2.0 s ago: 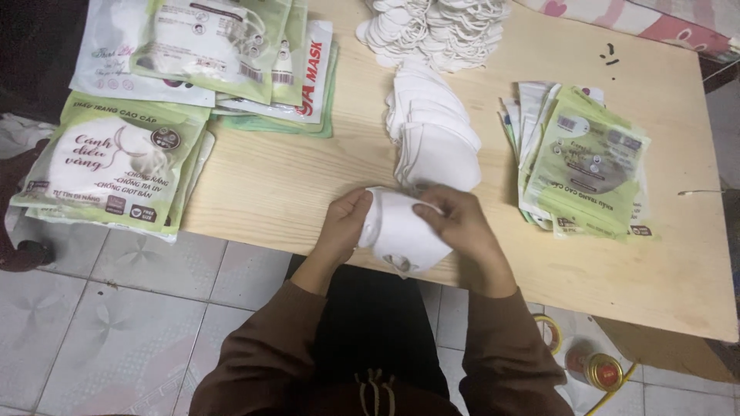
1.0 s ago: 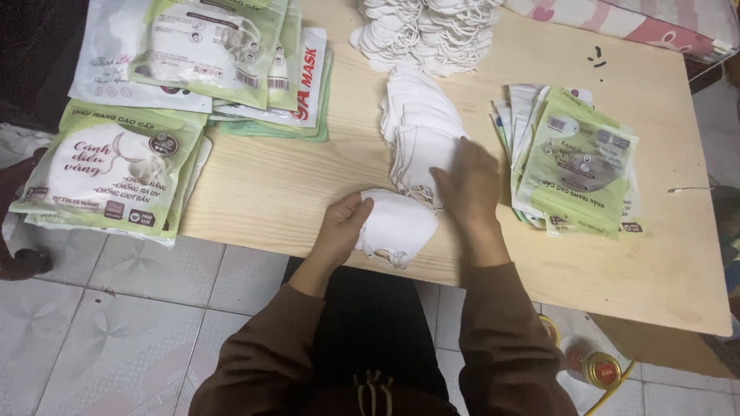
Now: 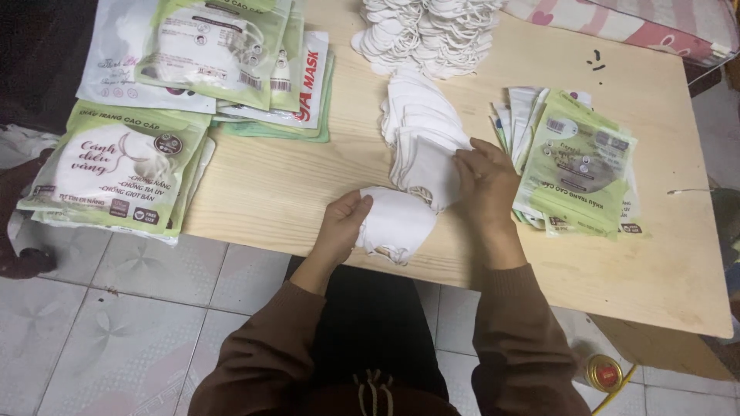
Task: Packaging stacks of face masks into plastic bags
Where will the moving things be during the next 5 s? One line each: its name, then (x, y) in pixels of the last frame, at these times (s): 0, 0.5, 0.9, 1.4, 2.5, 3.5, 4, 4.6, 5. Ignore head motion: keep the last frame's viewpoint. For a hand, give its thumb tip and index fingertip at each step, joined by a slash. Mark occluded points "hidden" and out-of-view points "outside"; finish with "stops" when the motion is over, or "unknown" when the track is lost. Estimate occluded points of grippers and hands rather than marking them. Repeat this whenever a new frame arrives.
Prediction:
stack of white face masks: (395, 222) (394, 222) (393, 224) (396, 225) (395, 223) (395, 184) stops
left hand: (368, 197)/(375, 194) (363, 193)/(375, 190) (371, 197)/(380, 192) (369, 198)/(378, 192) (373, 198)/(380, 189) (373, 158)/(377, 150) (372, 153)/(378, 147) (376, 156)/(382, 151) (376, 157)/(382, 155)
right hand: (460, 158)/(459, 154) (423, 194)/(422, 188) (406, 200)/(405, 197) (432, 176)/(453, 148) (403, 202)/(405, 193) (447, 128)/(448, 125) (408, 158)/(409, 151) (431, 136)/(430, 132) (430, 147)/(450, 124)

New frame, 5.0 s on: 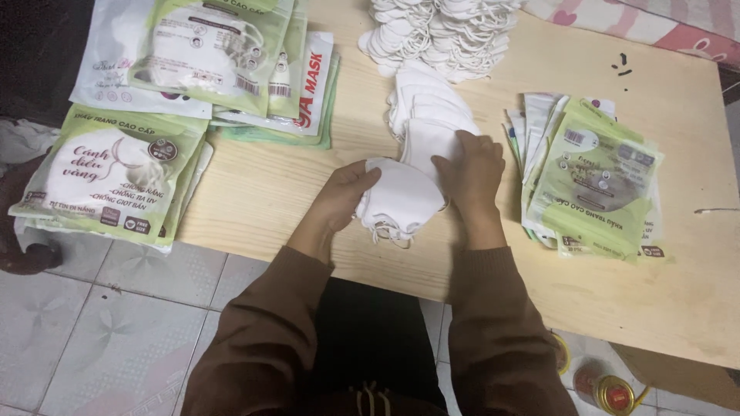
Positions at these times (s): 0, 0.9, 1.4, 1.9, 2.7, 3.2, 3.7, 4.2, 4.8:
right hand: (438, 160)/(460, 135) (481, 136)/(484, 137) (438, 157)/(443, 149) (414, 170)/(416, 165) (455, 152)/(461, 146) (495, 133)/(500, 134) (416, 175)/(419, 171) (436, 154)/(438, 149) (459, 153)/(465, 149)

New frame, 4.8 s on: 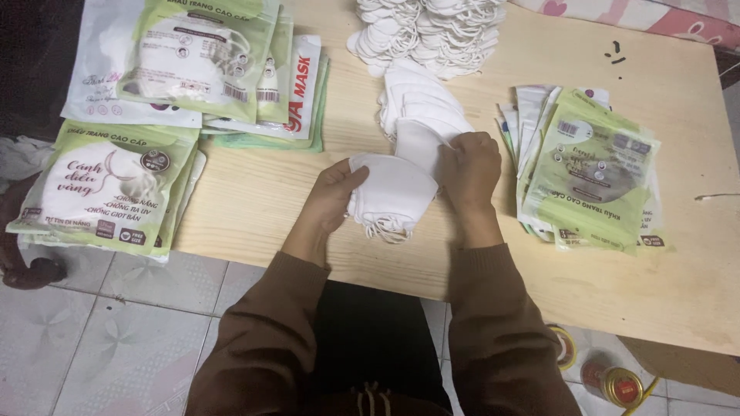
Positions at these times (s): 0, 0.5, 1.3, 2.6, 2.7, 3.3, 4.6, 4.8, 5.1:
stack of white face masks: (391, 192) (385, 192) (391, 191) (389, 186) (389, 186) (378, 174) (375, 174) (373, 179) (381, 179)
left hand: (366, 169)/(371, 161) (366, 168)/(370, 162) (369, 167)/(373, 160) (364, 162)/(369, 157) (363, 161)/(368, 157) (350, 157)/(351, 152) (311, 153)/(347, 158) (323, 147)/(350, 160) (330, 142)/(357, 150)
right hand: (449, 149)/(455, 145) (449, 145)/(457, 139) (428, 152)/(430, 151) (428, 153)/(422, 155) (425, 156)/(420, 159) (425, 156)/(416, 136) (383, 209)/(385, 183) (380, 202)/(384, 176) (402, 178)/(401, 153)

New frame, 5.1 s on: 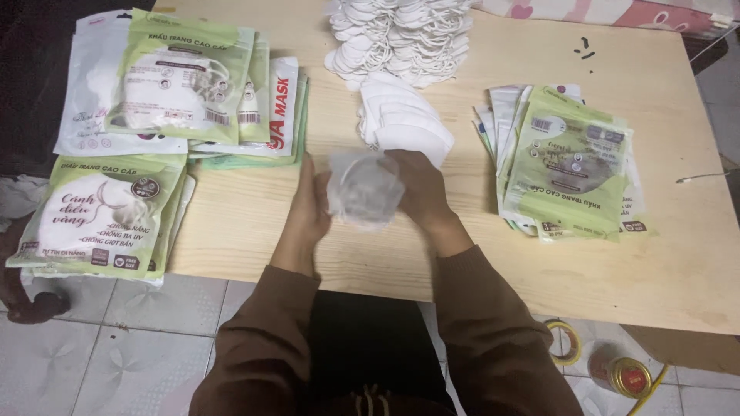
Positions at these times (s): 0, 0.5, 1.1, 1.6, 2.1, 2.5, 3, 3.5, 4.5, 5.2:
stack of white face masks: (364, 186) (375, 197) (348, 186) (342, 204) (339, 204) (345, 206) (346, 206) (343, 204) (350, 206) (349, 207)
left hand: (310, 154)/(340, 161) (356, 191)/(357, 170) (312, 157)/(335, 149) (314, 158)/(340, 170) stops
right hand: (385, 184)/(382, 160) (403, 161)/(399, 139) (355, 199)/(365, 175) (355, 205)/(355, 190) (359, 205)/(358, 194) (365, 190)/(353, 183) (362, 192)/(359, 160) (349, 224)/(346, 185) (362, 196)/(357, 156) (352, 206)/(351, 163)

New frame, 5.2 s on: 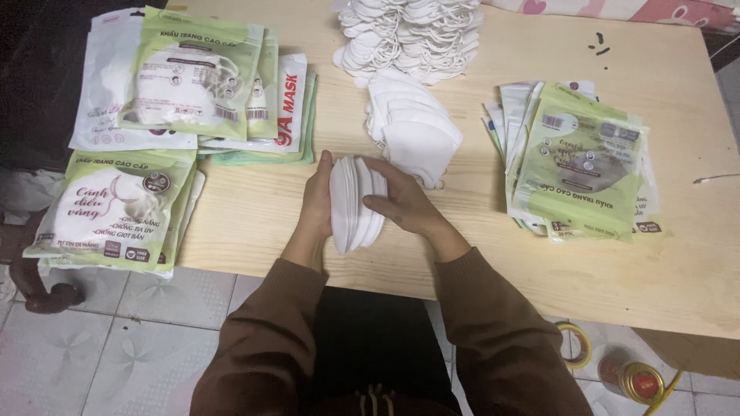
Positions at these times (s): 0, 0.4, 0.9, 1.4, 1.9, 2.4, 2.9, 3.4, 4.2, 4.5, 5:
stack of white face masks: (356, 203) (358, 204) (358, 204) (360, 205) (360, 205) (360, 205) (361, 205) (369, 207) (374, 179) (376, 192) (364, 165)
left hand: (327, 152)/(351, 166) (330, 153)/(350, 166) (329, 153)/(350, 167) (332, 155)/(349, 163) (334, 155)/(348, 164) (334, 150)/(351, 161) (336, 151)/(353, 160) (347, 159)/(350, 171) (378, 200)/(369, 178) (385, 203)/(379, 182) (438, 183)/(430, 166)
right hand: (360, 203)/(359, 160) (363, 197)/(356, 178) (364, 193)/(362, 151) (361, 200)/(359, 169) (368, 192)/(361, 166) (368, 191)/(367, 149) (368, 190)/(362, 162) (370, 194)/(369, 155) (389, 195)/(394, 157) (391, 204)/(385, 171) (391, 184)/(389, 169)

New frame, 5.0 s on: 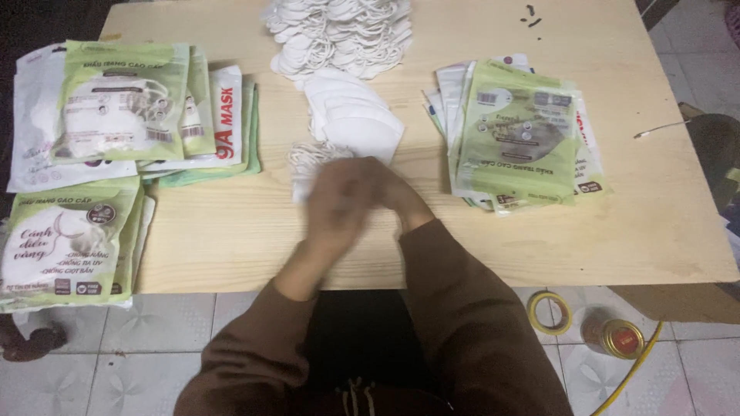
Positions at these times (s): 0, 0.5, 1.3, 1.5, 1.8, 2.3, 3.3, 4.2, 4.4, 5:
stack of white face masks: (310, 170) (321, 172) (317, 145) (323, 166) (352, 151) (323, 223) (305, 255) (280, 262) stops
green plastic mask bag: (517, 135) (519, 128) (400, 143) (233, 205) (254, 256) (254, 247) (270, 261) (295, 264) stops
left hand: (366, 178)/(354, 164) (478, 181)/(494, 154) (359, 202)/(345, 181) (204, 254)/(191, 247) (296, 279)/(294, 256) (305, 250)/(287, 229) (327, 269)/(329, 243) (336, 270)/(328, 245) (341, 266)/(334, 244) (334, 307)/(342, 275)
right hand: (339, 185)/(338, 170) (333, 184)/(331, 168) (328, 180)/(330, 167) (331, 179)/(328, 166) (351, 164)/(361, 157) (329, 239)/(334, 233) (333, 250)/(332, 244) (349, 243)/(342, 241) (342, 238)/(326, 230) (343, 253)/(336, 254)

